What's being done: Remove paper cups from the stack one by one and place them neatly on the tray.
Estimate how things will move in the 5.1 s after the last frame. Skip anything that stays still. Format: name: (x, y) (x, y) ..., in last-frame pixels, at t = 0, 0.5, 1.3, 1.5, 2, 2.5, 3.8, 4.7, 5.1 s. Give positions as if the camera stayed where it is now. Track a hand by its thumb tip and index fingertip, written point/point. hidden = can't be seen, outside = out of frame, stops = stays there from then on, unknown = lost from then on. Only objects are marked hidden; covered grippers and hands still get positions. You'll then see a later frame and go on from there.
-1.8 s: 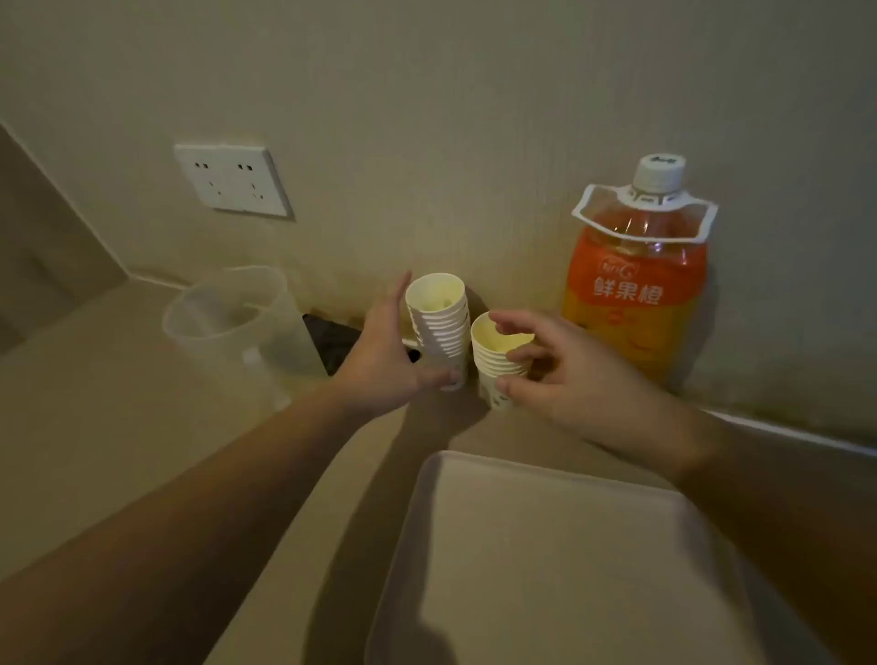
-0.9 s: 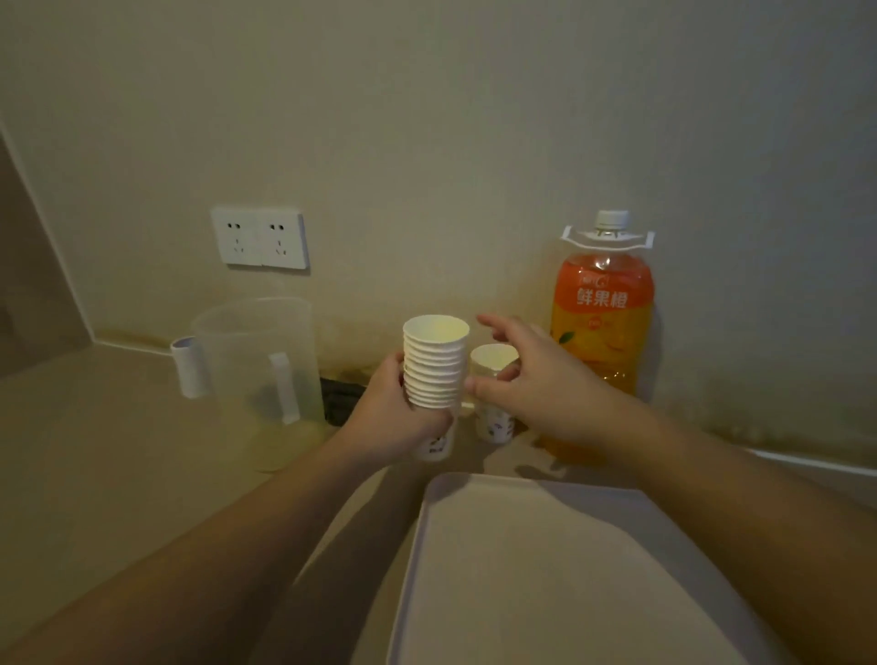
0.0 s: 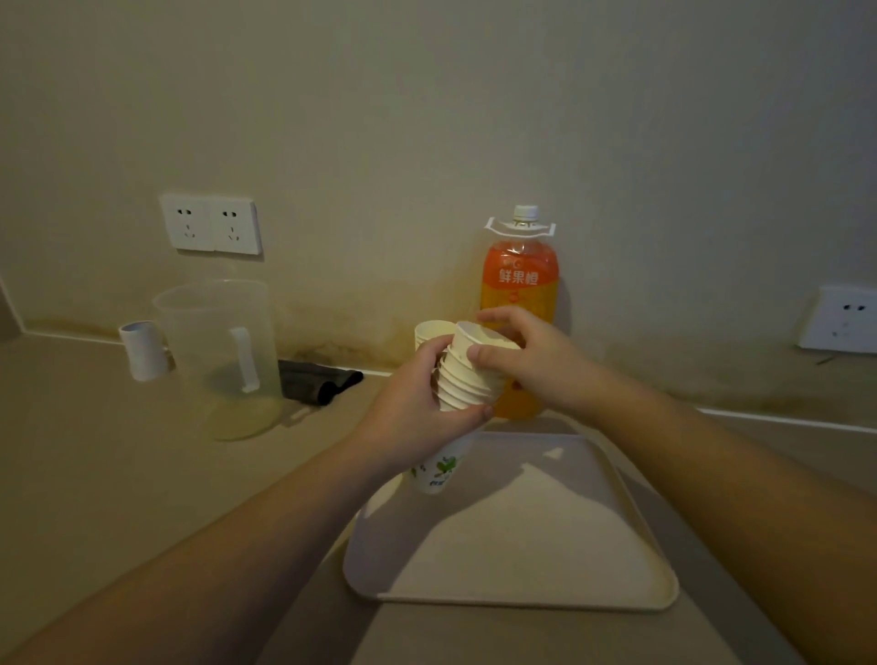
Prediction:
stack of leaf-print paper cups: (455, 409) (465, 406) (489, 405) (489, 408) (491, 413) (506, 417) (549, 448) (564, 450) (556, 452)
beige plastic tray: (510, 518) (510, 518) (510, 518) (510, 518) (510, 518) (510, 518) (601, 519) (622, 560) (622, 560)
leaf-print paper cup: (481, 348) (570, 369) (590, 431) (589, 431) (592, 430) (610, 435) (727, 494) stops
leaf-print paper cup: hidden hidden hidden hidden hidden hidden hidden (612, 415) (626, 385)
left hand: (495, 409)/(468, 335) (499, 396)/(456, 324) (513, 400)/(473, 332) (513, 402)/(472, 333) (515, 406)/(473, 338) (529, 413)/(493, 349) (580, 444)/(533, 361) (623, 461)/(586, 372) (607, 453)/(571, 362)
right hand: (466, 343)/(474, 309) (554, 349)/(567, 310) (572, 430)/(578, 378) (570, 442)/(575, 377) (566, 465)/(614, 379) (591, 471)/(630, 393) (754, 558)/(739, 554) (592, 412)/(593, 370) (633, 353)/(637, 317)

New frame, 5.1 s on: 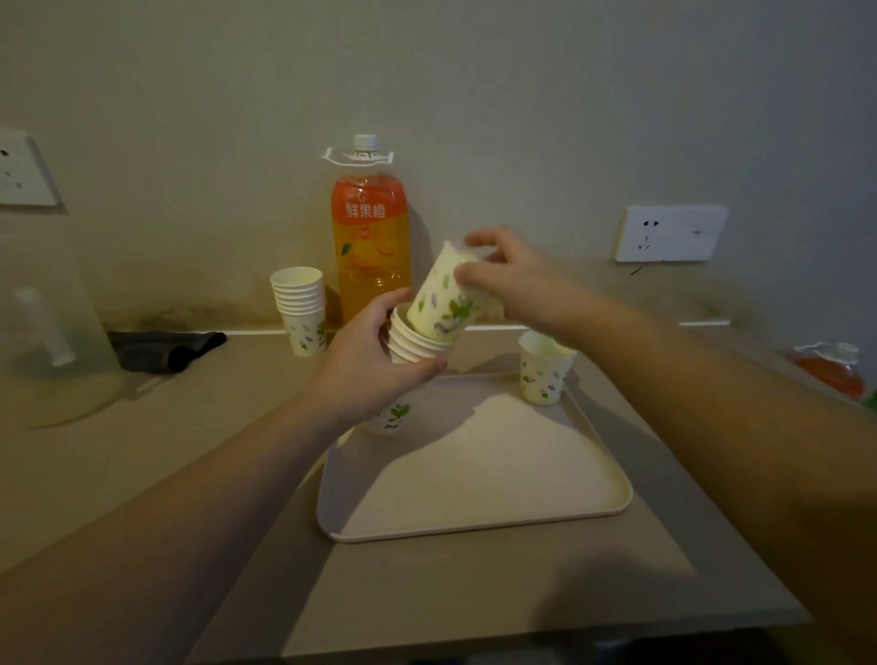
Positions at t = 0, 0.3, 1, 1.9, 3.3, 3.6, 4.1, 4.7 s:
stack of leaf-print paper cups: (404, 370) (399, 363) (408, 363) (401, 361) (326, 354) (330, 354) stops
leaf-print paper cup: (447, 293) (493, 332) (490, 367) (488, 379) stops
leaf-print paper cup: hidden hidden hidden hidden (423, 355) (425, 370) (433, 370) (434, 372)
left hand: (446, 362)/(412, 285) (427, 344)/(382, 278) (433, 347)/(390, 282) (440, 349)/(411, 300) (357, 330)/(313, 281) (361, 334)/(320, 286) stops
right hand: (456, 266)/(465, 235) (487, 322)/(495, 276) (480, 361)/(482, 308) (416, 316)/(419, 274) (415, 341)/(414, 287) (420, 363)/(413, 304) (428, 362)/(421, 306) (421, 344)/(427, 297)

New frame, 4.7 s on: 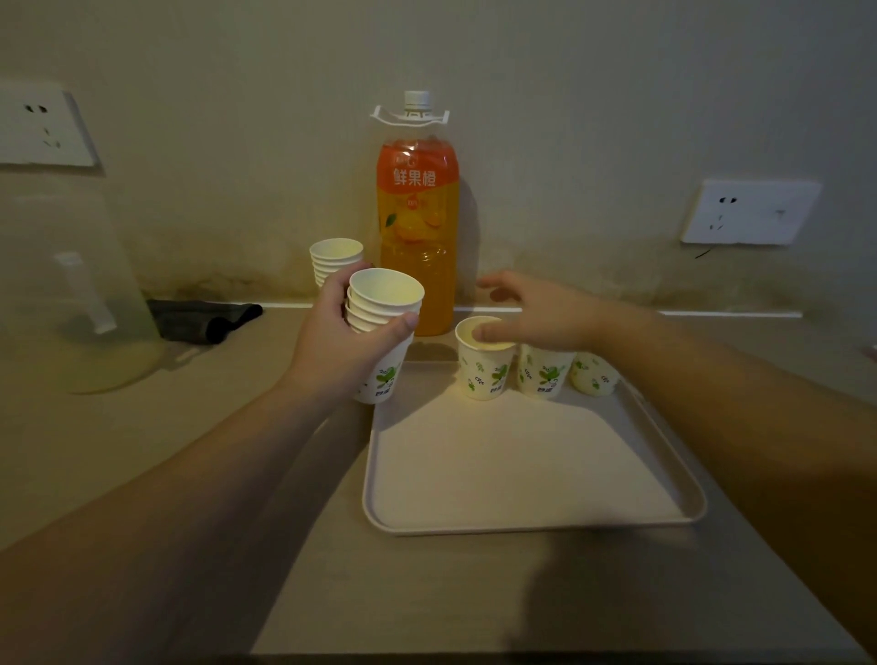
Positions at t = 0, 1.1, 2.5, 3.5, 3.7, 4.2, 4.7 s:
stack of leaf-print paper cups: (381, 336) (342, 347) (340, 352) (351, 354) (351, 354) (344, 353) (324, 358)
leaf-print paper cup: (485, 358) (485, 358) (470, 357) (477, 376) stops
leaf-print paper cup: hidden (390, 274) (407, 361) stops
left hand: (417, 315)/(375, 260) (393, 340)/(352, 275) (367, 324)/(318, 272) (378, 326)/(330, 275) (380, 328)/(328, 275) (378, 333)/(330, 290) (374, 368)/(330, 302)
right hand: (474, 327)/(478, 275) (410, 248)/(420, 215) (464, 371)/(448, 296) (536, 381)/(506, 302) (539, 370)/(511, 302) (509, 364)/(495, 291) (320, 345)/(337, 292)

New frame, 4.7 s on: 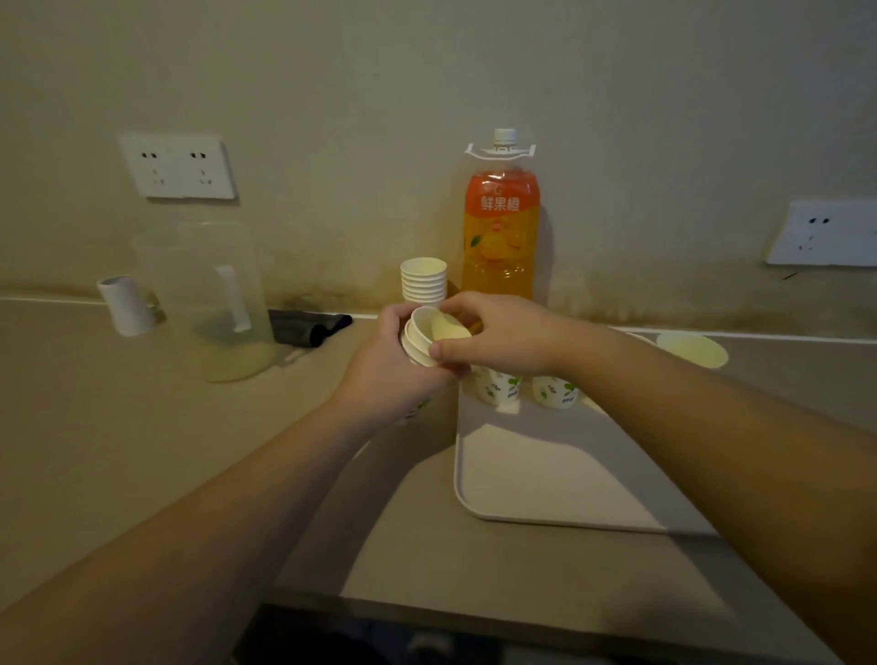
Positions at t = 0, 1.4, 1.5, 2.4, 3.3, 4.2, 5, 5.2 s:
stack of leaf-print paper cups: (422, 359) (422, 396) (423, 394) (421, 392) (426, 378) (433, 385) (421, 401) (429, 344)
leaf-print paper cup: (440, 333) (501, 414) (501, 414) (503, 412) (508, 421) stops
leaf-print paper cup: hidden hidden hidden hidden (460, 331) (575, 410) stops
left hand: (466, 369)/(428, 311) (458, 386)/(406, 326) (459, 388)/(406, 327) (461, 387)/(410, 336) (470, 390)/(429, 321) (467, 377)/(410, 322) (455, 397)/(392, 348) (474, 354)/(410, 289)
right hand: (425, 346)/(435, 302) (489, 402)/(507, 338) (489, 400)/(509, 336) (492, 400)/(510, 334) (462, 309)/(479, 265) (560, 404)/(583, 337) (557, 415)/(586, 334) (560, 359)/(582, 298)

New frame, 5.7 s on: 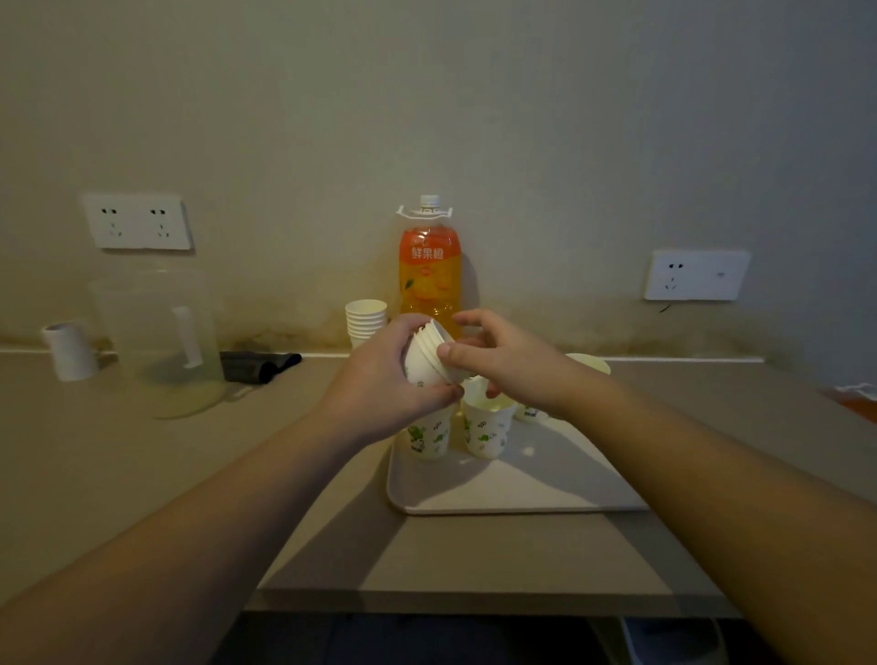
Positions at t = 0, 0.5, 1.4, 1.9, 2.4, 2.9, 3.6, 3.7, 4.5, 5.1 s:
stack of leaf-print paper cups: (422, 361) (466, 359) (437, 351) (438, 359) (437, 360) (465, 357) (475, 372) (476, 372) (471, 360) (483, 356)
leaf-print paper cup: (441, 350) (492, 336) (562, 381) (546, 420) (543, 418) (543, 428) stops
leaf-print paper cup: hidden hidden hidden hidden hidden hidden (496, 361) (496, 361) (578, 319) (607, 415)
left hand: (463, 389)/(438, 319) (503, 386)/(475, 316) (468, 343)/(419, 295) (468, 353)/(422, 306) (467, 357)/(421, 308) (503, 378)/(467, 310) (515, 406)/(491, 329) (517, 406)/(493, 329) (506, 364)/(464, 306) (511, 351)/(463, 305)
right hand: (438, 343)/(451, 311) (496, 324)/(498, 301) (547, 379)/(568, 327) (536, 423)/(557, 365) (533, 418)/(555, 363) (498, 338)/(507, 301) (496, 358)/(499, 306) (499, 356)/(501, 306) (578, 311)/(602, 267) (598, 422)/(610, 358)

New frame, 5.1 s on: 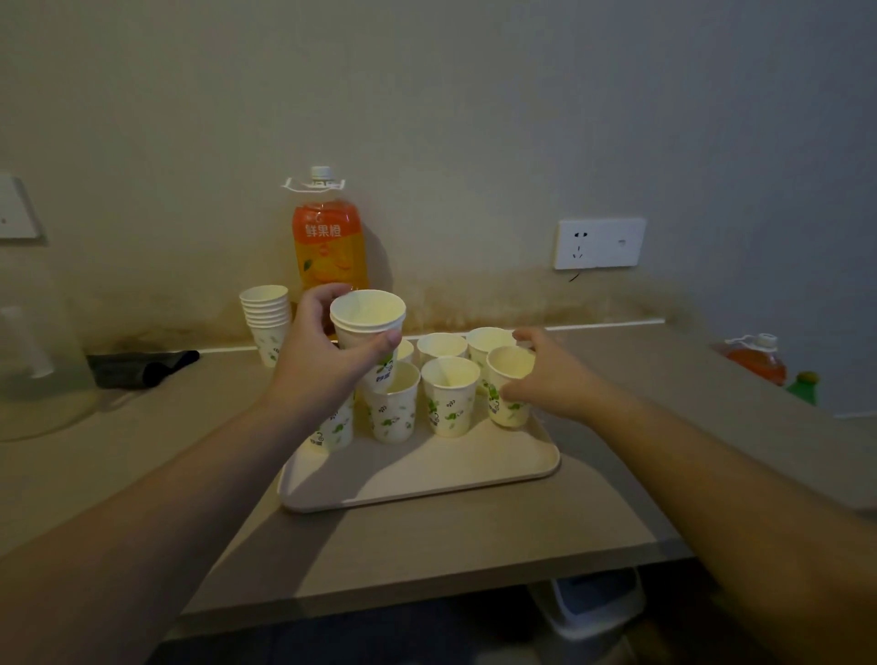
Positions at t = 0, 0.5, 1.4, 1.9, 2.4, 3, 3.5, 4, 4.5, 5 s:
stack of leaf-print paper cups: (370, 337) (360, 342) (308, 346) (251, 371) (243, 373) (248, 378) (252, 383) (233, 383) (227, 438) (243, 435)
leaf-print paper cup: (510, 387) (501, 392) (486, 381) stops
leaf-print paper cup: hidden hidden (320, 330) (271, 354) (262, 356) (267, 358) (263, 357) (277, 350) (321, 413) (324, 448)
left hand: (397, 330)/(347, 283) (386, 332)/(337, 288) (354, 366)/(316, 289) (298, 398)/(264, 305) (294, 404)/(256, 311) (292, 409)/(270, 319) (293, 407)/(266, 331) (281, 392)/(247, 327) (250, 422)/(214, 376) (265, 422)/(229, 376)
right hand: (500, 395)/(513, 330) (496, 401)/(507, 334) (311, 330)/(338, 292) (247, 357)/(278, 308) (245, 362)/(265, 310) (257, 366)/(269, 323) (272, 356)/(280, 361) (260, 341)/(300, 303) (298, 409)/(335, 330) (300, 449)/(336, 365)

